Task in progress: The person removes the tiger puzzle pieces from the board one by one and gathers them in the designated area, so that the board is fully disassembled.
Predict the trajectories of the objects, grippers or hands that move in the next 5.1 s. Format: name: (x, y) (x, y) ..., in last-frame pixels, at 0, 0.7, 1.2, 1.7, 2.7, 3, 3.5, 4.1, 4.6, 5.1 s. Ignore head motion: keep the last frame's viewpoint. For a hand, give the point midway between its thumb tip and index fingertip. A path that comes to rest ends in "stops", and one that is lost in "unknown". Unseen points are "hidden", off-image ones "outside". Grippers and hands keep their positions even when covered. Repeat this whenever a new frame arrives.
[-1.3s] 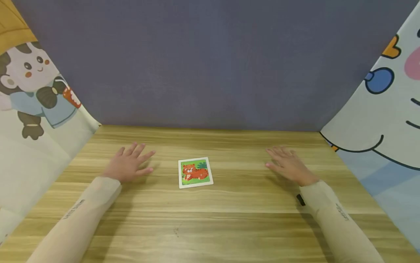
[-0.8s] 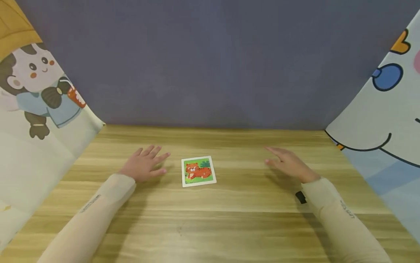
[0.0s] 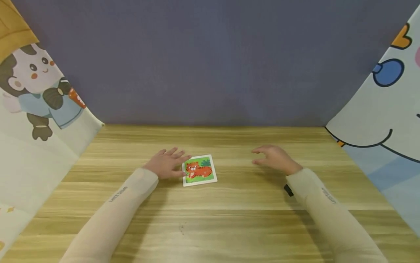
right hand: (255, 158) (239, 161) (230, 161) (218, 161) (210, 162) (211, 163) (211, 162) (212, 161) (210, 160) (206, 160)

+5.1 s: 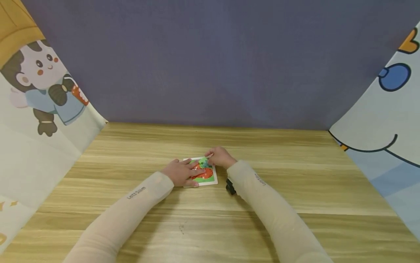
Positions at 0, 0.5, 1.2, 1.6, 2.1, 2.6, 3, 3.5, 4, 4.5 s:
green puzzle piece with teal leaves: (205, 161) (203, 163) (203, 161) (208, 162) (217, 161) (223, 161) (233, 160) (241, 162) (246, 164) (249, 166)
right hand: (208, 161) (205, 163) (205, 160) (210, 160) (221, 157) (228, 158) (238, 158) (246, 159) (252, 161) (255, 163)

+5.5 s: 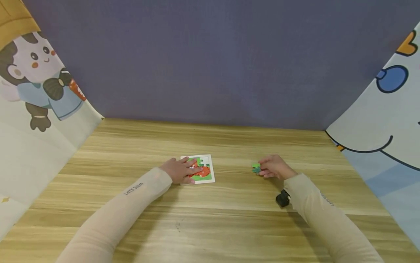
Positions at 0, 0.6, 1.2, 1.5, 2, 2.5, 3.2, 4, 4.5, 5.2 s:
right hand: (262, 166) (263, 166) (256, 159) (248, 160) (240, 163) (227, 164) (214, 164) stops

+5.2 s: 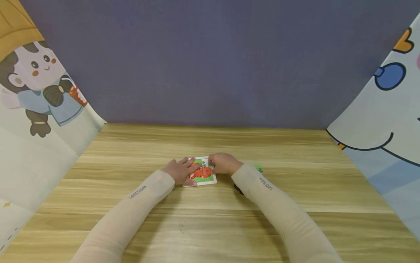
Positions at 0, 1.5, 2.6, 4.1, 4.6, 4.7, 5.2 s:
orange puzzle piece with teal edge: (207, 169) (208, 170) (227, 168) (244, 173) (250, 175) (251, 175) (256, 176)
right hand: (212, 171) (212, 168) (232, 166) (247, 169) (252, 171) (254, 171) (260, 174)

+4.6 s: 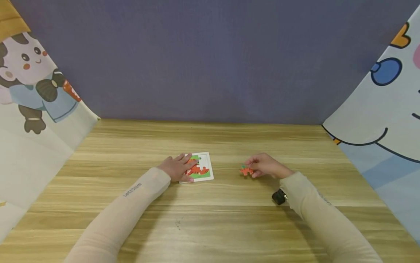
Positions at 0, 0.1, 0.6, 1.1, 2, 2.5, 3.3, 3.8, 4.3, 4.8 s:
orange puzzle piece with teal edge: (247, 171) (248, 171) (253, 173) (255, 174) (258, 178) stops
right hand: (249, 167) (250, 167) (257, 170) (261, 173) (263, 177) (262, 178) (249, 164) (233, 163) (218, 163) (209, 169)

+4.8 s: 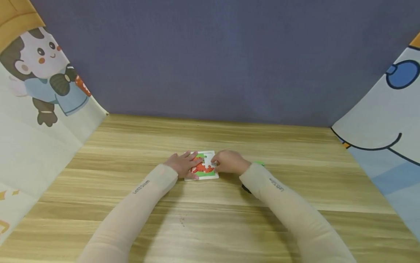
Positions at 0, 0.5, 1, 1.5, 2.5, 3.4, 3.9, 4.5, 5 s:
orange and light green corner puzzle piece: (210, 172) (210, 172) (210, 172) (209, 172) (211, 170) (223, 170) (233, 169) (253, 166) (270, 167)
right hand: (215, 167) (212, 170) (212, 171) (212, 171) (214, 166) (224, 165) (235, 164) (257, 161) (274, 162)

